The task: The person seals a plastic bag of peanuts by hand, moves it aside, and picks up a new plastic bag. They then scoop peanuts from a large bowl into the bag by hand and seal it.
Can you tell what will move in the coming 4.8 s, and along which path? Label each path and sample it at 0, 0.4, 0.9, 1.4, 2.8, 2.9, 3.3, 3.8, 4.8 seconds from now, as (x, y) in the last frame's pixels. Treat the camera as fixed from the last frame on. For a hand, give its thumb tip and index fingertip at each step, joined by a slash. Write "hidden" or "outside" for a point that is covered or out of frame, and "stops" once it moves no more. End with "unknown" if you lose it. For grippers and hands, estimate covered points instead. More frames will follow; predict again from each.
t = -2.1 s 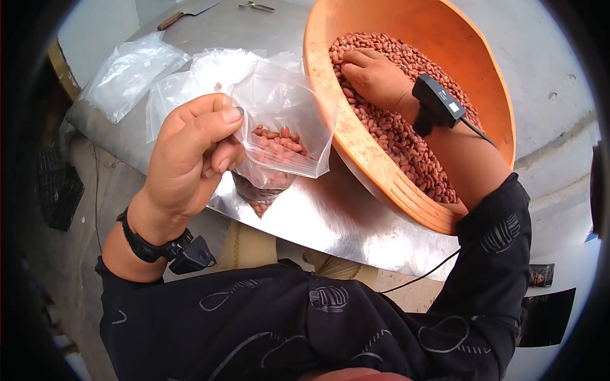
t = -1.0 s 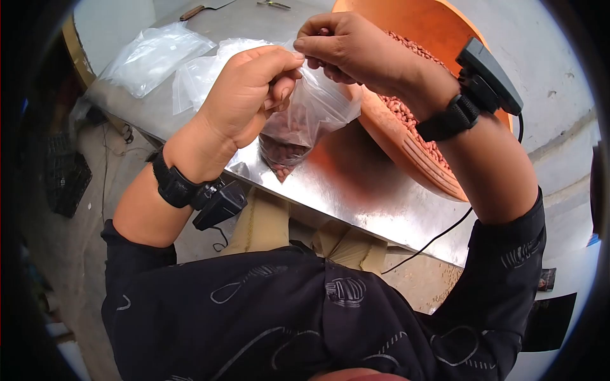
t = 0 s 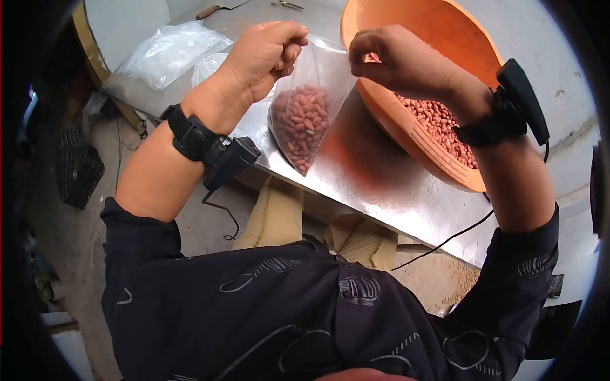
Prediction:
clear zip bag of peanuts: (305, 107) (304, 95) (314, 99) (317, 93) (305, 112) (306, 110) (314, 102) (321, 100) (313, 111)
left hand: (305, 27)/(302, 41) (300, 24)/(291, 38) (305, 35)/(300, 48) (301, 46)/(298, 58) (311, 40)/(309, 56) (310, 40)/(308, 57) (305, 44)/(301, 63) (263, 180)/(265, 178) (314, 58)/(328, 52)
right hand: (357, 69)/(361, 64) (346, 78)/(352, 71) (400, 120)/(384, 103) (404, 86)/(397, 78) (320, 72)/(312, 72) (332, 65)/(321, 62) (430, 72)/(432, 63) (413, 83)/(415, 60) (349, 23)/(349, 23)

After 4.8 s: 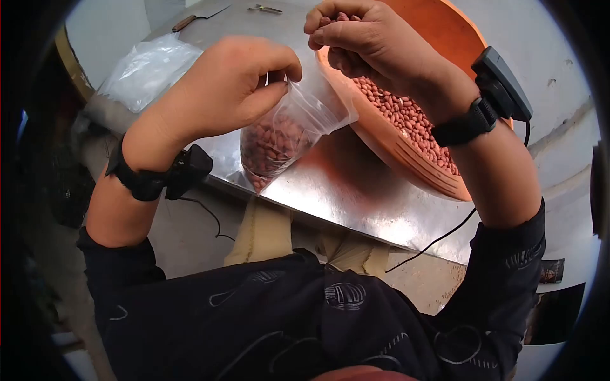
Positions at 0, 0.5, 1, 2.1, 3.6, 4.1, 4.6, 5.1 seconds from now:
clear zip bag of peanuts: (286, 131) (273, 134) (280, 132) (284, 125) (282, 126) (287, 117) (282, 124) (277, 133)
left hand: (276, 79)/(291, 70) (262, 81)/(275, 66) (261, 85)/(275, 76) (256, 82)/(272, 69) (241, 91)/(250, 80) (243, 89)/(253, 78) (249, 84)/(260, 74) (263, 77)/(266, 68)
right hand: (313, 33)/(313, 33) (290, 95)/(282, 90) (359, 54)/(355, 42) (417, 74)/(422, 75) (381, 138)/(367, 116) (399, 87)/(395, 78) (423, 56)/(424, 54) (270, 71)/(276, 71)

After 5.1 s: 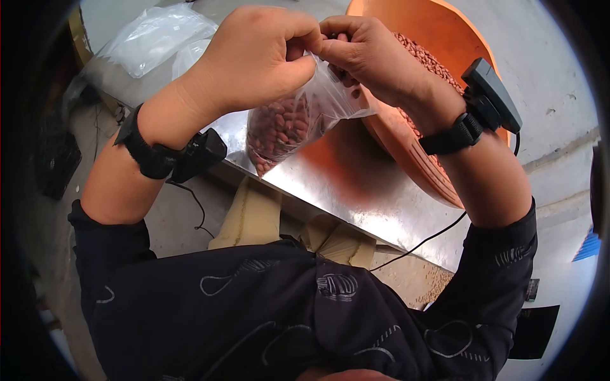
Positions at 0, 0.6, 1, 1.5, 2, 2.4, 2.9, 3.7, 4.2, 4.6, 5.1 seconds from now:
clear zip bag of peanuts: (295, 116) (299, 115) (311, 100) (322, 91) (313, 96) (302, 112) (290, 126) (304, 129) (321, 155) (401, 299) (385, 286)
left hand: (303, 56)/(308, 47) (297, 60)/(303, 53) (285, 61)/(294, 55) (289, 62)/(298, 55) (287, 63)/(299, 55) (302, 58)/(308, 52) (300, 62)/(302, 52) (308, 58)/(351, 54) (289, 62)/(304, 56) (353, 276)/(357, 276) (363, 279)/(364, 276)
right hand: (309, 52)/(309, 54) (358, 29)/(344, 36) (394, 117)/(386, 92) (382, 91)/(381, 87) (434, 78)/(436, 79) (414, 31)/(407, 36) (305, 58)/(303, 63) (354, 144)/(347, 135) (401, 158)/(396, 144) (465, 281)/(461, 272) (422, 287)/(419, 283)

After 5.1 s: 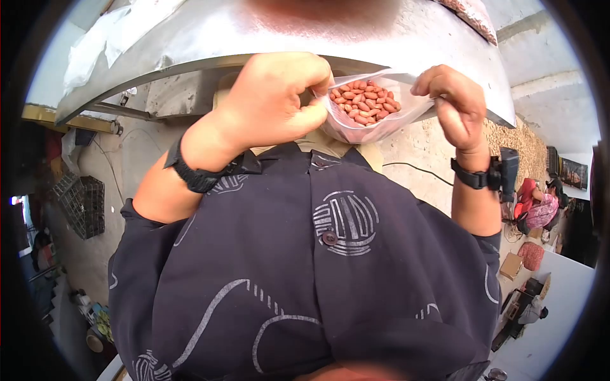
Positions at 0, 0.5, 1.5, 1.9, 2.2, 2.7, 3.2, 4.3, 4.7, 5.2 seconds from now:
clear zip bag of peanuts: (367, 105) (359, 84) (374, 82) (368, 85) (372, 82) (375, 88) (373, 90) (358, 85) stops
left hand: (318, 99)/(315, 91) (320, 60)/(324, 35) (320, 54)/(328, 49) (321, 55)/(327, 51) (319, 48)/(326, 46) (323, 49)/(328, 46) (334, 55)/(338, 50) (322, 54)/(326, 50) (326, 55)/(329, 56) (331, 57)/(333, 56)
right hand: (441, 102)/(430, 94) (418, 86)/(416, 82) (416, 89)/(414, 76) (414, 91)/(413, 83) (434, 93)/(430, 86) (435, 81)/(430, 77) (435, 90)/(430, 82) (428, 78)/(423, 73) (428, 81)/(424, 76) (429, 84)/(425, 78)

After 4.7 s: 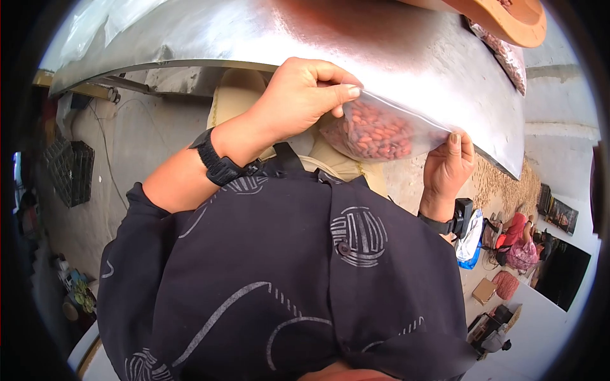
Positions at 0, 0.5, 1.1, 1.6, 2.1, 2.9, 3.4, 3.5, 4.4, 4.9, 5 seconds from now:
clear zip bag of peanuts: (379, 129) (379, 127) (383, 131) (381, 133) (371, 134) (387, 136) (392, 139) (392, 139) (398, 146) (424, 165) (421, 168)
left hand: (357, 90)/(359, 88) (362, 93)/(364, 90) (369, 103)/(368, 101) (374, 112)/(379, 107) (369, 109)/(365, 105) (365, 109)/(360, 110) (365, 108)/(358, 109) (364, 107)/(357, 108) (362, 108)/(357, 108) (439, 155)/(445, 139) (439, 152)/(441, 140)
right hand: (455, 135)/(452, 128) (455, 139)/(452, 130) (456, 142)/(453, 132) (398, 123)/(402, 105) (386, 111)/(392, 108) (429, 132)/(432, 130) (453, 147)/(455, 145) (456, 149)/(458, 146) (454, 155)/(451, 152) (448, 150)/(447, 147) (448, 152)/(447, 147)

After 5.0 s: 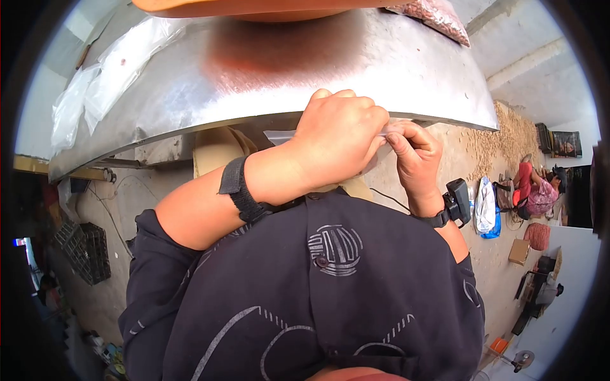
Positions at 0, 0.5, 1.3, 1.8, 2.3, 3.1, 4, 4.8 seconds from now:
clear zip bag of peanuts: (367, 160) (359, 159) (342, 154) (350, 145) (365, 145) (446, 129) outside outside
left hand: (376, 140)/(373, 127) (369, 134)/(364, 127) (282, 134)/(282, 132) (305, 171)/(304, 129) (340, 180)/(342, 128) (440, 158)/(424, 78) (211, 90)/(207, 52) (208, 86)/(207, 50)
right hand: (388, 136)/(387, 131) (391, 132)/(389, 129) (405, 135)/(402, 131) (413, 133)/(409, 119) (358, 186)/(367, 131) (471, 170)/(434, 139) outside (436, 4)/outside

